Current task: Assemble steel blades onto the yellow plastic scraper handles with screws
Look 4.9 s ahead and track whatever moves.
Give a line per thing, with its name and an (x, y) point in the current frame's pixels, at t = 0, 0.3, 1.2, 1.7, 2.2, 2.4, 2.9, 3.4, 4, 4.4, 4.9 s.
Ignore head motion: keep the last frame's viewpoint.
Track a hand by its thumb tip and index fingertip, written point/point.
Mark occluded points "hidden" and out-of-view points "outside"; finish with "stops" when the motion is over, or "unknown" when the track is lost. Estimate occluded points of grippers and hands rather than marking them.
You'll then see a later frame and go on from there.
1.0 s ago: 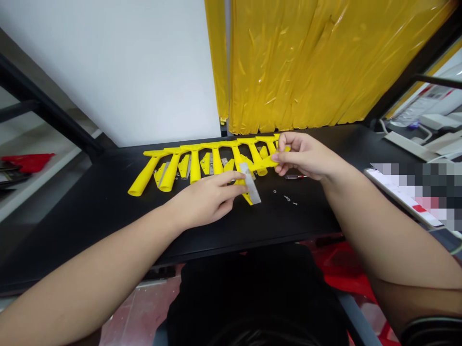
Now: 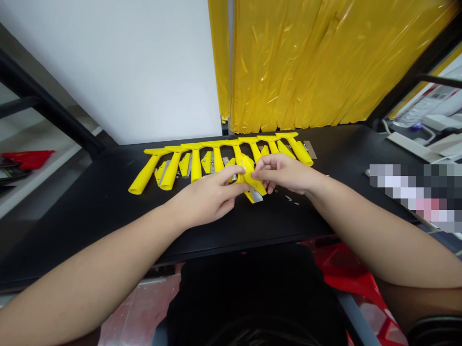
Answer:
yellow plastic scraper handle: (239, 180) (239, 181) (242, 185) (242, 186) (242, 189) (243, 192) (242, 193) (240, 195) (240, 194) (240, 190) (241, 189)
yellow plastic clamp plate: (252, 177) (252, 180) (255, 185) (254, 187) (253, 190) (253, 195) (252, 196) (255, 198) (255, 196) (253, 193) (252, 193)
tiny metal fastener: (276, 190) (276, 190) (276, 190) (276, 190) (276, 190) (276, 190) (274, 191) (251, 184) hidden hidden hidden
left hand: (233, 194)/(249, 190) (233, 195)/(249, 191) (237, 196)/(245, 195) (235, 197)/(248, 195) (238, 200)/(248, 198) (237, 203)/(249, 203) stops
right hand: (244, 181)/(257, 177) (247, 187)/(256, 179) (257, 188)/(251, 181) (253, 193)/(252, 184) (270, 183)/(273, 177) (288, 195)/(286, 190) (275, 193)/(277, 193) (251, 187)/(253, 185) (260, 174)/(262, 168) (297, 198)/(296, 195) (291, 198)/(291, 201)

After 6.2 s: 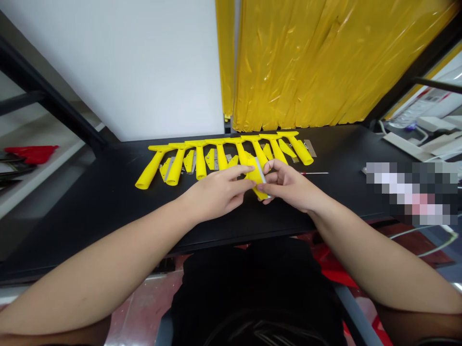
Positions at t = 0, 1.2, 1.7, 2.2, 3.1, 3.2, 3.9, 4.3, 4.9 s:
yellow plastic scraper handle: (244, 177) (242, 174) (237, 186) (240, 184) (243, 176) (242, 177) (241, 172) (241, 172) (214, 189)
steel scraper blade: (263, 176) (259, 175) (259, 180) (259, 180) (262, 175) (262, 176) (259, 171) (261, 171) (249, 146)
yellow plastic clamp plate: (257, 179) (253, 176) (252, 180) (252, 181) (256, 177) (256, 178) (253, 172) (255, 173) (246, 153)
small silver screw: hidden hidden hidden hidden (277, 185) (277, 185) (274, 186) (270, 175) (263, 165)
left hand: (243, 190)/(253, 188) (238, 188)/(249, 185) (238, 186)/(248, 184) (238, 186)/(250, 183) (240, 188)/(255, 186) (240, 188)/(255, 186) (237, 185)/(251, 182) (238, 186)/(252, 182) (235, 165)/(229, 154)
right hand: (254, 193)/(265, 175) (252, 188)/(250, 167) (255, 189)/(253, 184) (252, 188)/(253, 182) (261, 171)/(270, 158) (267, 167)/(276, 159) (278, 188)/(275, 189) (270, 183)/(275, 177) (261, 171)/(264, 166)

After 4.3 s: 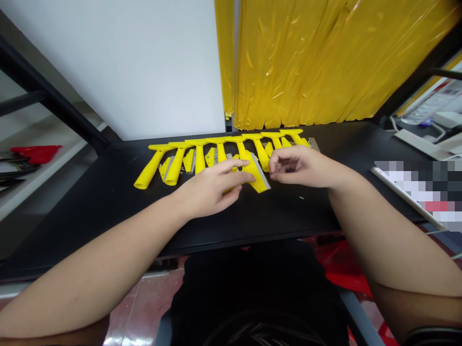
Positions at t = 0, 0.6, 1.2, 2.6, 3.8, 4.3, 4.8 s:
yellow plastic scraper handle: (240, 172) (212, 190) (213, 196) (208, 188) (205, 179) stops
steel scraper blade: (261, 171) (249, 144) (250, 145) (241, 139) (223, 131) (225, 131) (223, 128)
yellow plastic clamp plate: (255, 173) (245, 152) (247, 154) (238, 148) (221, 139) stops
small silver screw: (271, 176) (263, 165) (256, 168) (248, 152) (232, 141) (233, 142) (229, 139)
small dark-handled screwdriver: hidden hidden hidden (306, 172) (268, 145) (269, 148) (265, 145)
left hand: (238, 187)/(252, 182) (234, 165)/(227, 153) (243, 176)/(234, 158) (234, 163)/(219, 151) (223, 152)/(207, 142) (225, 154)/(208, 143) (231, 157)/(205, 145)
right hand: (271, 184)/(276, 177) (261, 171)/(265, 166) (252, 175)/(262, 164) (302, 162)/(303, 162) (268, 155)/(276, 145) (267, 156)/(273, 149) (262, 145)/(266, 150)

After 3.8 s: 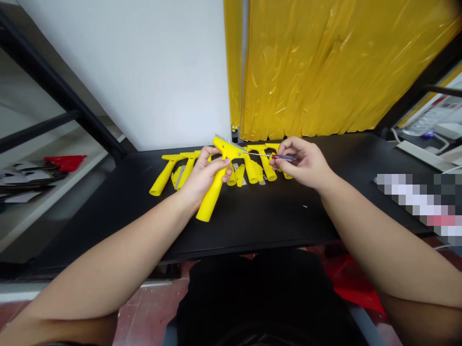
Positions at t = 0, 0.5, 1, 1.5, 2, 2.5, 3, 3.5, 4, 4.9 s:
small dark-handled screwdriver: (273, 157) (273, 159) (270, 157) (269, 159) (271, 159) (271, 159) (268, 161) (268, 160) (266, 163) (276, 169)
left hand: (232, 163)/(218, 154) (234, 165)/(218, 155) (239, 168)/(216, 157) (240, 170)/(219, 158) (241, 168)/(219, 158) (240, 171)/(220, 160) (239, 169)/(220, 159) (239, 169)/(219, 159) stops
right hand: (272, 166)/(280, 157) (272, 167)/(277, 160) (267, 157)/(271, 161) (266, 160)/(271, 163) (266, 157)/(272, 164) (268, 155)/(270, 166) (263, 162)/(268, 162) (263, 165)/(270, 162) (263, 163)/(268, 168) (274, 173)/(279, 182)

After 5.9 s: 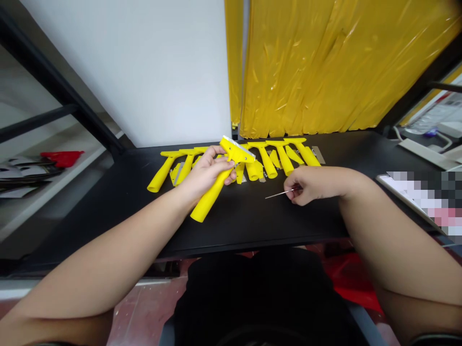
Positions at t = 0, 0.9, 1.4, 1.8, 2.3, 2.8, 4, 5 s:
yellow plastic scraper handle: (214, 190) (222, 204) (223, 208) (224, 208) (223, 202) (222, 197) (223, 201) (219, 190)
steel scraper blade: (239, 147) (267, 181) (270, 187) (271, 187) (263, 174) (249, 160) (242, 155) (233, 145)
yellow plastic clamp plate: (237, 154) (258, 182) (261, 187) (261, 185) (257, 178) (246, 166) (239, 161) (231, 152)
small silver screw: (246, 159) (265, 189) (267, 193) (268, 192) (265, 185) (254, 172) hidden hidden
small silver screw: (289, 194) (258, 174) (254, 177) (253, 174) (251, 170) (239, 160) (238, 158) (234, 151)
small dark-handled screwdriver: (289, 191) (271, 168) (265, 172) (265, 172) (267, 159) (274, 159) (276, 160) (266, 158)
left hand: (235, 164)/(226, 155) (256, 187)/(247, 180) (259, 190)/(253, 180) (259, 191)/(253, 180) (254, 183)/(247, 176) (244, 173)/(234, 164) (246, 173)/(233, 164) (233, 166)/(227, 158)
right hand: (298, 202)/(296, 203) (256, 181)/(258, 175) (255, 180)/(257, 178) (254, 184)/(263, 169) (260, 170)/(268, 161) (270, 166)/(272, 162) (273, 165)/(269, 164) (261, 162)/(269, 161)

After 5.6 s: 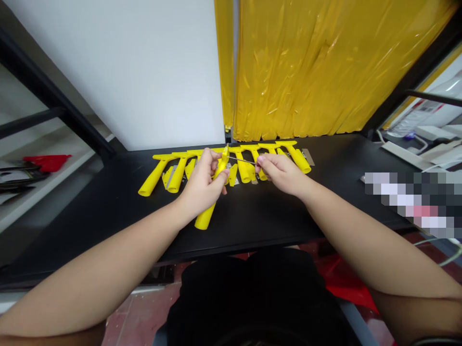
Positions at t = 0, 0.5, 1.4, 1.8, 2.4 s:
yellow plastic scraper handle: (212, 194) (211, 194) (212, 177) (214, 184) (201, 161)
steel scraper blade: (227, 148) (225, 148) (230, 142) (234, 151) (228, 138)
yellow plastic clamp plate: (225, 157) (223, 156) (227, 150) (231, 158) (223, 143)
left hand: (228, 171)/(220, 163) (227, 171)/(219, 162) (224, 167)/(225, 155) (228, 173)/(231, 158) (215, 162)/(219, 150)
right hand: (255, 160)/(259, 171) (250, 169)/(258, 168) (255, 163)/(268, 176) (246, 171)/(251, 174) (252, 165)/(247, 169)

